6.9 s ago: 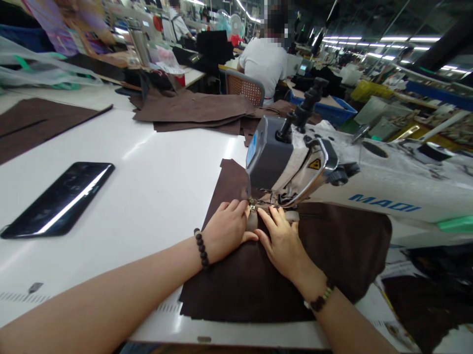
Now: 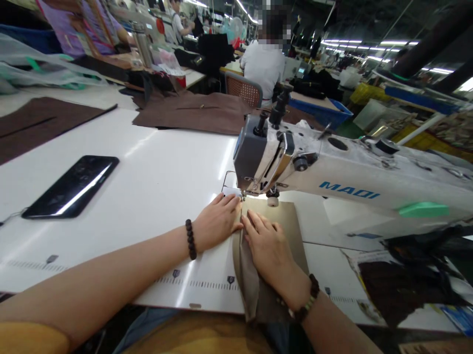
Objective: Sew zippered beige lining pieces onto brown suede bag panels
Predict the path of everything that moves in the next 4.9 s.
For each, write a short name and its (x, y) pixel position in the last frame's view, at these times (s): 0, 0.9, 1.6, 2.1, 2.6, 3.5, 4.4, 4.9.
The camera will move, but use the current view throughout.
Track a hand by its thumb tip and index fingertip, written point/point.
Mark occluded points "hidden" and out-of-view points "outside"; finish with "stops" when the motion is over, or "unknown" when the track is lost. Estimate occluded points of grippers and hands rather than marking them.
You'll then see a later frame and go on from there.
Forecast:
beige lining piece: (272, 256) (263, 257) (266, 254) hidden hidden (265, 258) (265, 278) (264, 280)
dark brown zipper: hidden hidden hidden hidden (445, 248) (238, 252) (239, 273) (235, 275)
left hand: (241, 227)/(240, 206) (230, 323)/(249, 299) (213, 311)/(240, 304) unknown
right hand: (247, 234)/(241, 217) (245, 233)/(237, 215) (235, 290)/(228, 257) (391, 285)/(371, 268) (427, 257)/(408, 247) (246, 240)/(237, 239) (244, 239)/(240, 219) (241, 242)/(238, 219)

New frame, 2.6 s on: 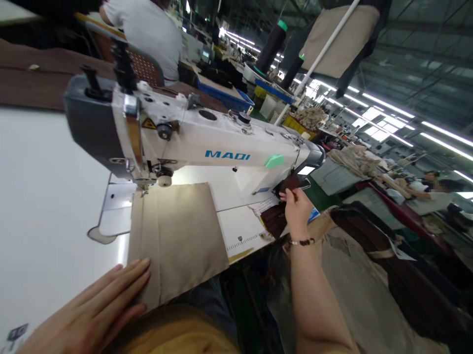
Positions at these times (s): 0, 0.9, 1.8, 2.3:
beige lining piece: hidden (176, 243) (176, 261) (178, 264)
dark brown zipper: (291, 184) (142, 253) (144, 273) (141, 279)
right hand: (285, 192)/(279, 191) (148, 236)/(138, 240) (151, 236)/(143, 217) (147, 241)/(140, 218)

